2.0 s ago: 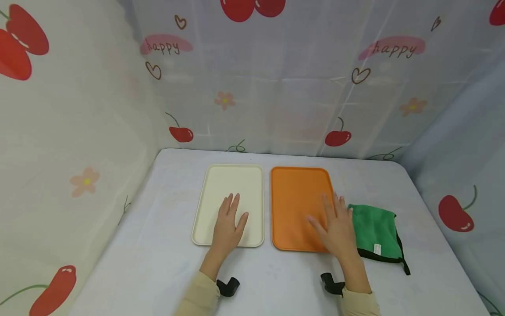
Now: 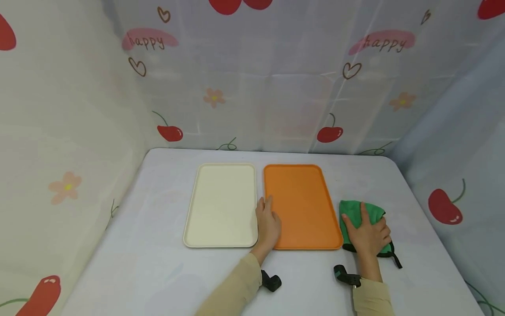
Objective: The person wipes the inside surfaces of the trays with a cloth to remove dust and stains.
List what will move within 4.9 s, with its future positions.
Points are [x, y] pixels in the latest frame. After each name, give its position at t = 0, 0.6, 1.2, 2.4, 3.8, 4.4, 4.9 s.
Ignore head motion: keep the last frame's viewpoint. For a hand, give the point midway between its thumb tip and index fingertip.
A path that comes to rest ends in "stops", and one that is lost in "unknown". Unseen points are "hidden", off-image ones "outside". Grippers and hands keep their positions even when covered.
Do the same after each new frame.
orange tray: [299, 205] [300, 205] [298, 206] [299, 211] [290, 213] stops
green cleaning cloth: [365, 227] [364, 227] [361, 226] [366, 223] [333, 176] [327, 175] [313, 176]
left hand: [275, 204] [271, 202] [271, 201] [267, 193] [250, 190] stops
right hand: [358, 208] [356, 209] [358, 209] [369, 205] [334, 154] [325, 153] [309, 154]

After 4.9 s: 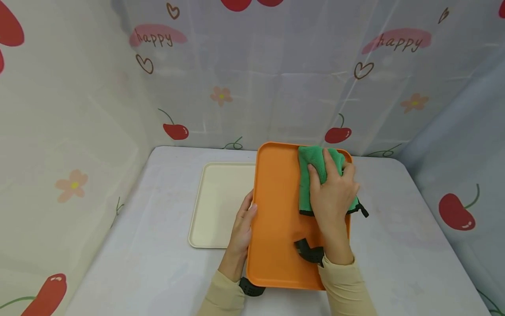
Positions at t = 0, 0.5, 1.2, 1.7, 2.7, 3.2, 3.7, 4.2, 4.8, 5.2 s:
green cleaning cloth: [325, 180] [299, 182] [290, 186] [306, 185] [330, 189] [316, 190] [299, 193] [286, 199] [285, 198] [295, 198]
right hand: [320, 156] [293, 159] [285, 162] [302, 161] [334, 166] [316, 167] [295, 169] [278, 175] [278, 175] [289, 175]

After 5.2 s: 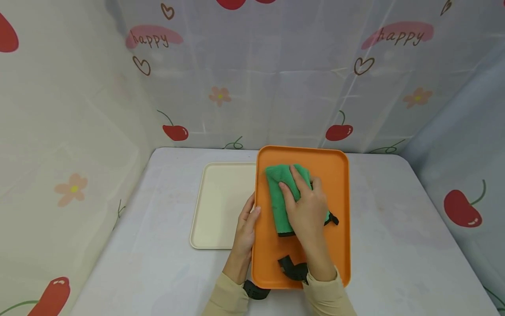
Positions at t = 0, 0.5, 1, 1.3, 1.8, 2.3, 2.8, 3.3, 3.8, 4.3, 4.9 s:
green cleaning cloth: [294, 198] [319, 196] [328, 199] [328, 198] [316, 201] [296, 206] [283, 211] [283, 211] [297, 210] [324, 206] [328, 208]
right hand: [287, 175] [317, 173] [329, 174] [330, 174] [316, 178] [291, 181] [274, 186] [273, 188] [289, 186] [323, 183] [329, 184]

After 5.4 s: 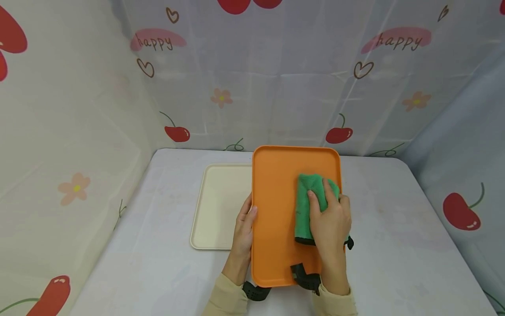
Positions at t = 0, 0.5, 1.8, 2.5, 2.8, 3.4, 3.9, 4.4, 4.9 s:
green cleaning cloth: [320, 209] [296, 214] [281, 220] [308, 216] [324, 215] [322, 215] [312, 218] [292, 222] [280, 227]
right hand: [319, 185] [291, 189] [271, 198] [304, 191] [324, 191] [324, 192] [311, 193] [285, 198] [269, 204]

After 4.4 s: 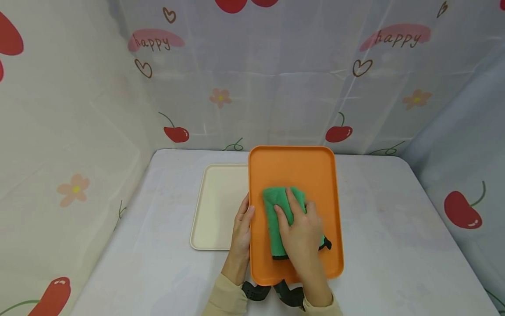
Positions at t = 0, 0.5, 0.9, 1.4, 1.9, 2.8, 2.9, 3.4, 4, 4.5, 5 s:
green cleaning cloth: [290, 222] [278, 227] [279, 227] [290, 225] [317, 223] [319, 223] [316, 224] [295, 228] [277, 234] [277, 235] [291, 233]
right hand: [283, 198] [268, 204] [269, 204] [282, 202] [312, 198] [318, 199] [314, 200] [288, 205] [264, 212] [264, 212] [282, 209]

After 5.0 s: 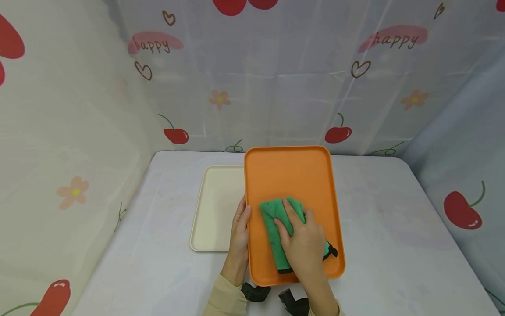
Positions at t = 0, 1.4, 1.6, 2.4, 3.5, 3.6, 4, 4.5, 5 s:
orange tray: [292, 214] [288, 213] [288, 213] [290, 214] [288, 212] [287, 212] [285, 210] stops
green cleaning cloth: [290, 233] [314, 230] [306, 232] [276, 244] [299, 240] [304, 239] [321, 234] [318, 234] [298, 239]
right hand: [281, 210] [311, 206] [301, 209] [263, 224] [290, 217] [296, 215] [315, 210] [314, 211] [291, 215]

